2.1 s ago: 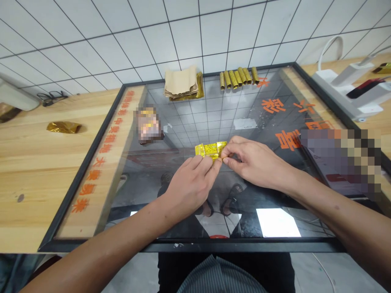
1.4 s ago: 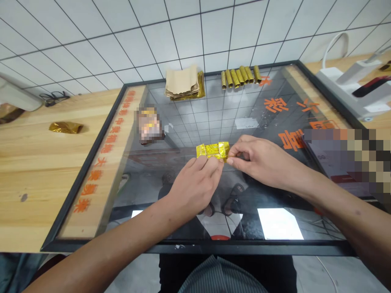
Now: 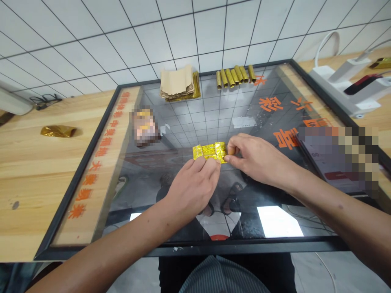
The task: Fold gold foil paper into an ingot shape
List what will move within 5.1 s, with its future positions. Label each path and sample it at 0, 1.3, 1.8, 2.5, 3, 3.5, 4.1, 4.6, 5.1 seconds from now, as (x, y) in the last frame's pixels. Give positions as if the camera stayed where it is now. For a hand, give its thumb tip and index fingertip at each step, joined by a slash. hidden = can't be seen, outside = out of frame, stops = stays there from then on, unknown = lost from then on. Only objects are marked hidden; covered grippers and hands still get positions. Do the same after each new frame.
left hand: (211, 173)/(213, 170) (211, 174)/(219, 164) (213, 174)/(220, 161) (191, 165)/(200, 158) (199, 165)/(201, 168) (198, 160)/(200, 169) (194, 166)/(199, 164) (193, 163)/(197, 169) (193, 161)/(194, 168)
right hand: (231, 156)/(234, 157) (231, 157)/(233, 156) (240, 166)/(216, 157) (237, 170)/(220, 163) (234, 171)/(212, 163) (233, 176)/(207, 164) (232, 174)/(209, 165) (231, 175)/(209, 169) (232, 175)/(209, 168)

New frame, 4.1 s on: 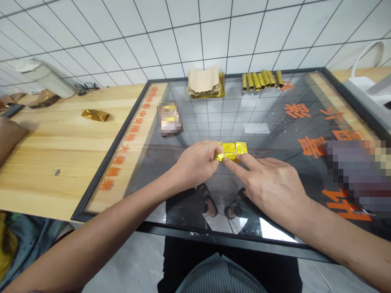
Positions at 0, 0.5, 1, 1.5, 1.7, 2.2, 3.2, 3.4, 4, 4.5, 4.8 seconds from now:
left hand: (213, 161)/(218, 159) (212, 158)/(215, 164) (213, 156)/(213, 163) (212, 158)/(212, 160) (210, 157)/(212, 160) (209, 161)/(216, 161) (216, 179)/(222, 176) (218, 180)/(221, 176) (222, 183)/(226, 175) (225, 182)/(228, 174) (222, 183)/(226, 175)
right hand: (252, 173)/(228, 161) (250, 174)/(228, 165) (252, 174)/(228, 164) (250, 174)/(230, 164) (246, 174)/(230, 165) (245, 174)/(230, 165) (246, 172)/(232, 166) (251, 173)/(236, 162) (254, 175)/(236, 168) (253, 174)/(239, 165) (253, 174)/(242, 164)

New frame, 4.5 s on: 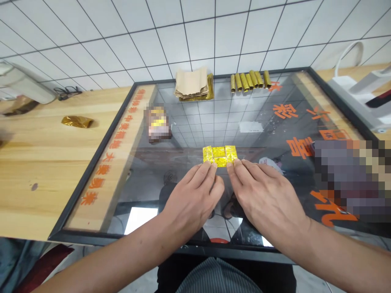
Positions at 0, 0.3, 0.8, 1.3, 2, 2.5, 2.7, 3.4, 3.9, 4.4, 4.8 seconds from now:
left hand: (215, 189)/(218, 180) (212, 190)/(217, 181) (213, 188)/(217, 182) (215, 189)/(221, 178) (216, 188)/(220, 177) (210, 187)/(213, 176) (204, 188)/(209, 177) (218, 184)/(217, 167) stops
right hand: (243, 180)/(229, 170) (243, 179)/(232, 169) (242, 180)/(233, 170) (239, 180)/(230, 166) (240, 180)/(230, 166) (244, 180)/(235, 166) (245, 182)/(233, 167) (245, 179)/(234, 169) (245, 181)/(235, 166) (245, 185)/(231, 166) (235, 183)/(227, 165)

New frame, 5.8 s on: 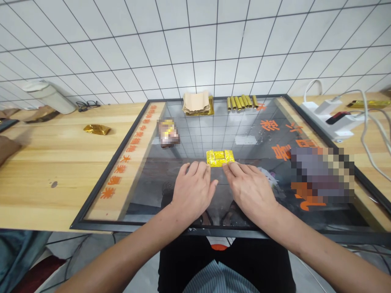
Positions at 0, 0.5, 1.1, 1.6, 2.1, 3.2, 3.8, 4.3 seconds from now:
left hand: (215, 180)/(209, 168) (214, 179)/(210, 168) (221, 184)/(223, 174) (220, 185)/(221, 175) (219, 184)/(222, 175) (219, 184)/(216, 174) (216, 181)/(216, 173) (211, 177)/(213, 175)

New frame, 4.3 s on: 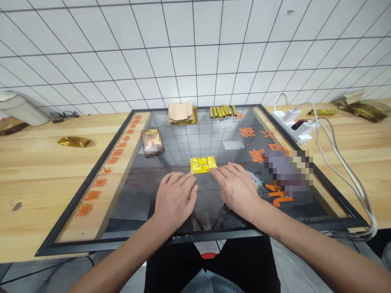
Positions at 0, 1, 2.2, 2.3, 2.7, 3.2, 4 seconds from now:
left hand: (194, 184)/(197, 182) (195, 186)/(199, 181) (192, 156)/(196, 153) (193, 158)/(197, 155) (196, 165)/(202, 154) (196, 164)/(199, 157) (196, 162)/(198, 165)
right hand: (220, 179)/(211, 172) (225, 176)/(213, 172) (219, 154)/(212, 147) (220, 156)/(212, 149) (221, 152)/(213, 149) (218, 154)/(214, 152) (214, 157)/(209, 158)

